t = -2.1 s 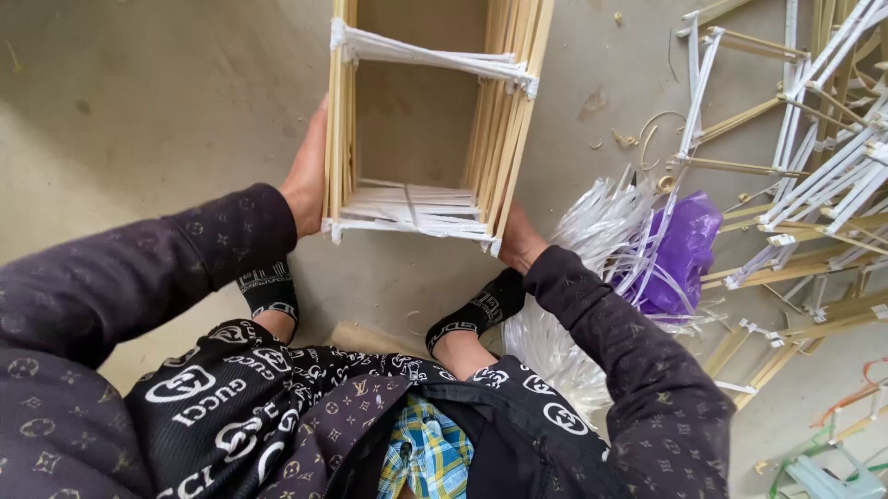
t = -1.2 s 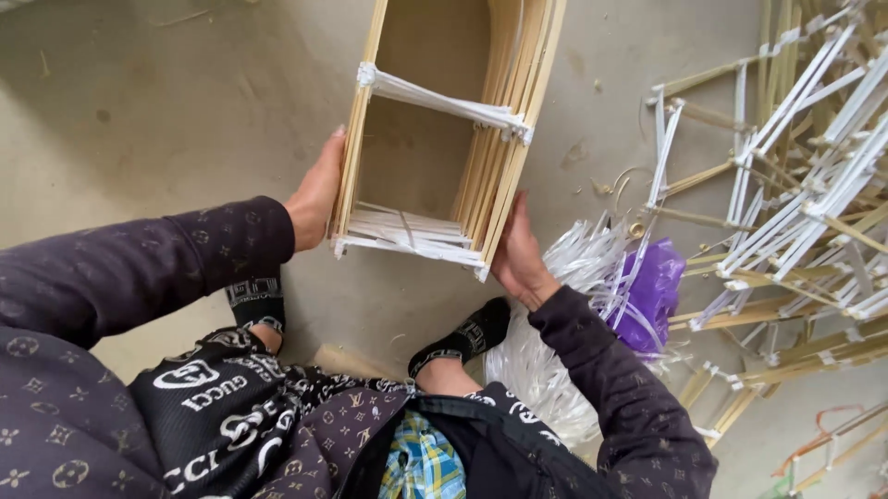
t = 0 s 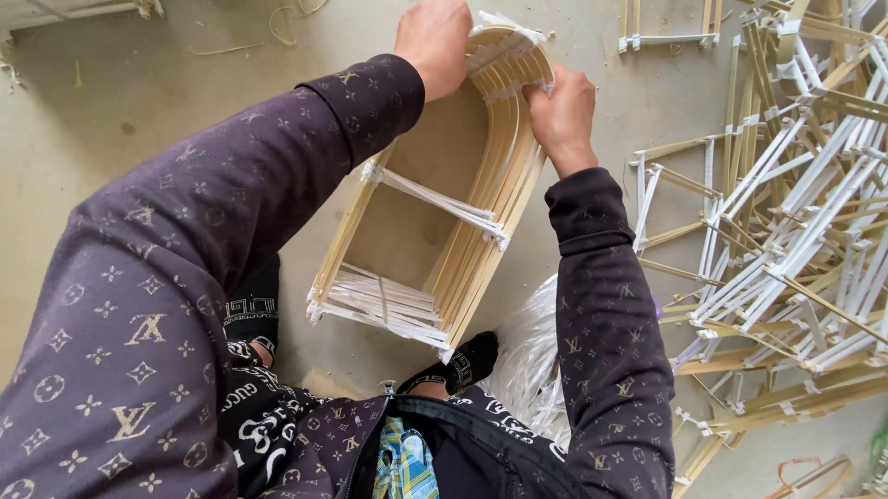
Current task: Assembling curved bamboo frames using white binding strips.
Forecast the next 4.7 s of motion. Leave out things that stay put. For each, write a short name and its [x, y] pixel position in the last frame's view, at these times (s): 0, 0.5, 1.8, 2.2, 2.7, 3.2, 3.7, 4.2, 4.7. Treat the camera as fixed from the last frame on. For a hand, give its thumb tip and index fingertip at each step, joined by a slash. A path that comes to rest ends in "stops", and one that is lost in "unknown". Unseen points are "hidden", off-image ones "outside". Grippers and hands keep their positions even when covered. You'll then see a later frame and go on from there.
tall stack of arched bamboo frames: [433, 201] [441, 198] [472, 38] outside outside outside outside outside hidden
left hand: [445, 50]/[451, 42] [453, 68]/[447, 10] [370, 51]/[320, 10] outside unknown
right hand: [527, 83]/[532, 77] [529, 97]/[531, 79] [579, 175]/[566, 165] [566, 185]/[551, 180] [581, 203]/[568, 196] [571, 218]/[561, 208] [550, 227]/[540, 219] [533, 226]/[521, 221] [541, 242]/[530, 237]

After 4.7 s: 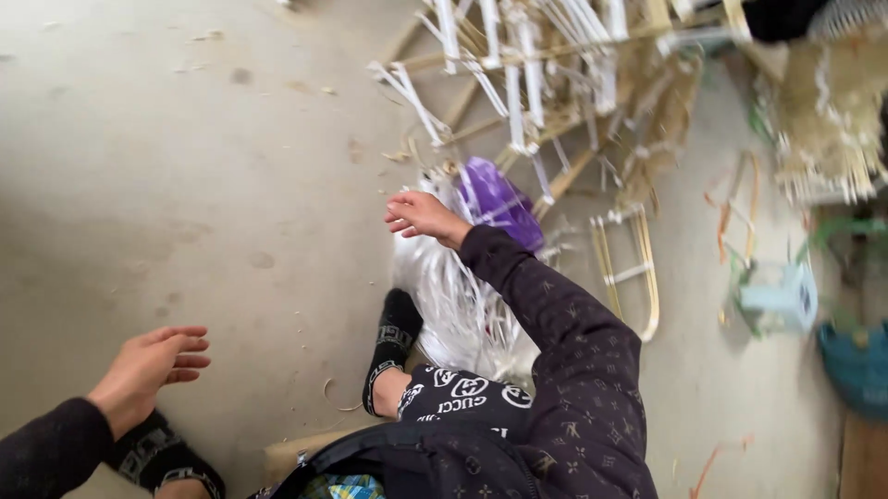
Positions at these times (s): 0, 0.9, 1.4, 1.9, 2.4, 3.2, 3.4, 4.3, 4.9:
arched bamboo frame with white crossbars: hidden [609, 52] [638, 34] [644, 34] [649, 41] [438, 86] [410, 148] [219, 277] [210, 278]
arched bamboo frame with white crossbars: hidden hidden hidden hidden hidden hidden hidden [318, 41] [327, 21]
left hand: [189, 337]/[203, 334] [248, 305]/[258, 304] [241, 299]/[252, 297] [229, 294]/[239, 291] [226, 285]/[238, 284] [219, 191]/[223, 186] [208, 138]/[203, 132] [138, 283]/[134, 256] [131, 274]/[101, 253]
right hand: [394, 203]/[389, 204] [510, 95]/[545, 78] [638, 29]/[625, 43] [633, 27]/[607, 55] [635, 45]/[612, 35] [465, 123]/[466, 122] [447, 154]/[442, 156] [268, 241]/[284, 221] [372, 28]/[390, 9]

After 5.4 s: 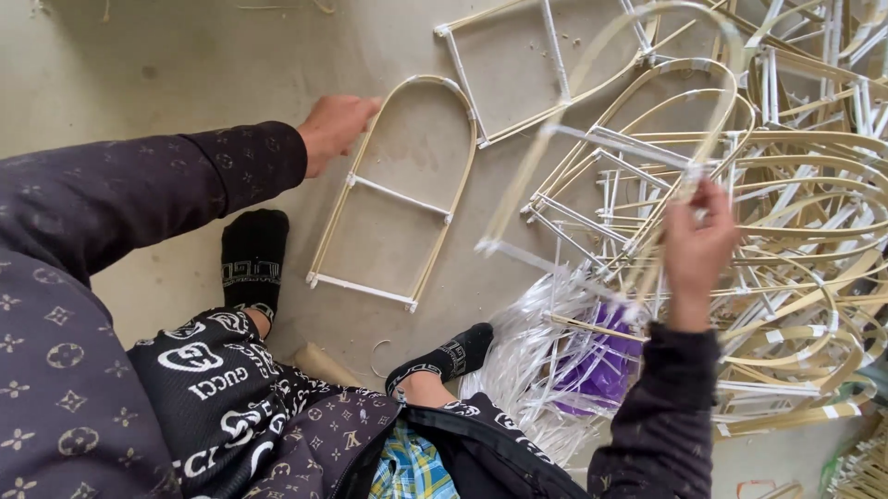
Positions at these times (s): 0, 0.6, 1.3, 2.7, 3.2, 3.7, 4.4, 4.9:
arched bamboo frame with white crossbars: [624, 150] [410, 204] [402, 199] stops
left hand: [375, 114]/[374, 119] [364, 160]/[376, 134] [348, 169]/[365, 131] [212, 58]/[206, 40] [346, 149]/[340, 150] unknown
right hand: [671, 205]/[687, 178] [446, 234]/[463, 205] [441, 236]/[468, 196] [458, 198]/[489, 166] [457, 197]/[486, 163] [456, 195]/[490, 164] [454, 187]/[485, 157] [470, 162]/[502, 149]

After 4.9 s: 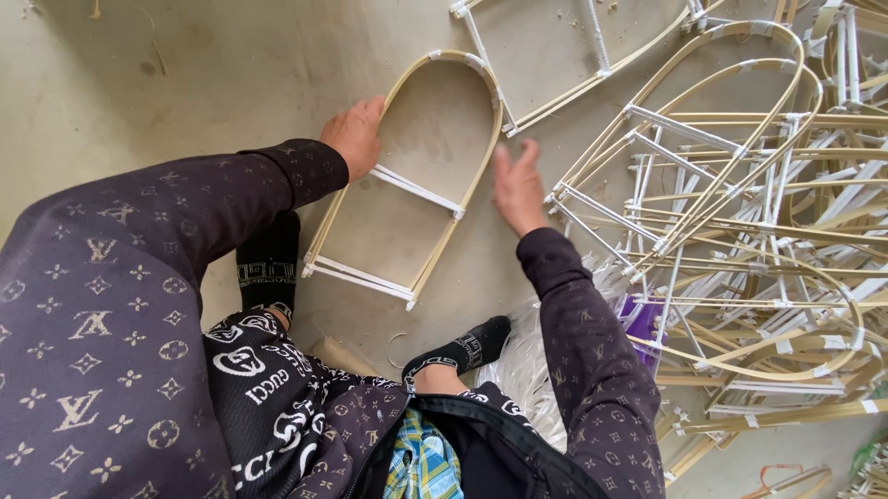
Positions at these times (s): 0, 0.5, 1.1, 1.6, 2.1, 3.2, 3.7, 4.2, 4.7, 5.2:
arched bamboo frame with white crossbars: [413, 195] [408, 194] [419, 197] [419, 197] [421, 198] [423, 199] [422, 199] [422, 199] [434, 203] [434, 217]
arched bamboo frame with white crossbars: [418, 189] [413, 187] [422, 191] [422, 191] [424, 194] [425, 195] [424, 195] [425, 195] [433, 200] [436, 215]
arched bamboo frame with white crossbars: [590, 35] [614, 1] [468, 154] [436, 189] [429, 189] [430, 191] [429, 191] [428, 191] [435, 196] [440, 212]
arched bamboo frame with white crossbars: [684, 130] [684, 130] [684, 130] [684, 130] [684, 130] [684, 130] [684, 130] [684, 130] [684, 130] [672, 166]
left hand: [369, 130]/[377, 112] [363, 136]/[371, 111] [392, 82]/[395, 87] [386, 133]/[396, 114] [382, 140]/[393, 107] [373, 147]/[388, 101] [373, 147]/[387, 103] [372, 151]/[382, 121] [369, 145]/[379, 116] [381, 124]/[359, 83]
right hand: [490, 153]/[523, 139] [570, 93]/[595, 84] [492, 260]/[508, 219] [479, 189]/[511, 161] [473, 197]/[505, 164] [472, 197]/[502, 165] [470, 198]/[500, 167] [462, 199]/[497, 171] [462, 194]/[493, 170] [692, 181]/[738, 165]

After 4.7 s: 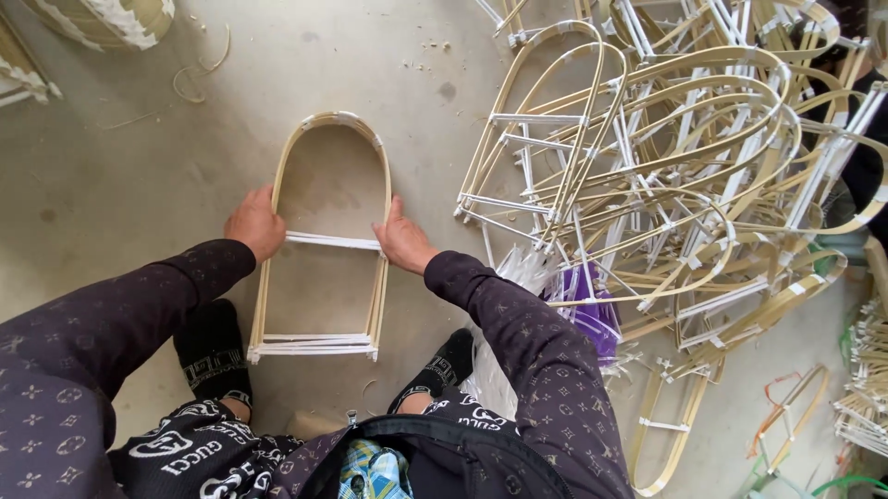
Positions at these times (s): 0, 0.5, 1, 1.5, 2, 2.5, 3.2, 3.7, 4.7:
arched bamboo frame with white crossbars: [327, 245] [313, 259] [313, 259] [313, 259] hidden hidden hidden hidden hidden
arched bamboo frame with white crossbars: [329, 243] [314, 256] [314, 256] [314, 256] hidden hidden hidden hidden hidden
arched bamboo frame with white crossbars: [330, 238] [312, 253] [312, 253] [312, 253] [312, 253] hidden hidden hidden hidden
arched bamboo frame with white crossbars: [537, 121] [543, 133] [526, 120] [373, 180] [345, 241] [338, 246] [337, 246] [338, 244] [335, 254]
left hand: [273, 215]/[273, 186] [275, 192]/[242, 163] [281, 160]/[257, 136] [316, 110]/[314, 87] [279, 210]/[283, 177] [277, 215]/[278, 182] [278, 219]/[279, 181] [280, 222]/[281, 187] [283, 172]/[254, 135]
right hand: [378, 226]/[401, 194] [573, 138]/[603, 110] [577, 148]/[587, 126] [434, 222]/[446, 173] [395, 200]/[410, 172] [393, 207]/[405, 177] [389, 209]/[404, 181] [388, 212]/[409, 179] [598, 154]/[614, 136]

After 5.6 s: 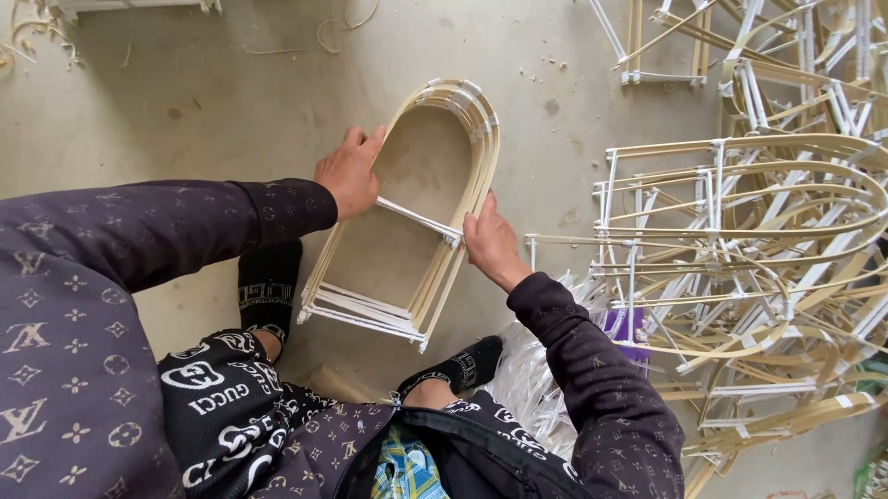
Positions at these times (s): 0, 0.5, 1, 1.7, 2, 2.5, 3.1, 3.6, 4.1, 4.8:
arched bamboo frame with white crossbars: [652, 294] [652, 294] [652, 294] [652, 294] [710, 294] [480, 226] [429, 218] [427, 216] [422, 212] [418, 213]
left hand: [366, 174]/[382, 127] [366, 177]/[378, 127] [370, 177]/[376, 123] [347, 133]/[327, 87] [365, 127]/[352, 82] [465, 150]/[477, 103] [392, 152]/[403, 108] [390, 151]/[403, 109] [390, 152]/[399, 110] [396, 101]/[375, 52]
right hand: [470, 215]/[482, 185] [467, 213]/[488, 180] [465, 209]/[492, 180] [733, 334]/[751, 346] [779, 319]/[766, 308] [575, 179]/[556, 172] [498, 185]/[521, 152] [492, 185]/[517, 155] [484, 183]/[515, 157] [791, 224]/[884, 247]

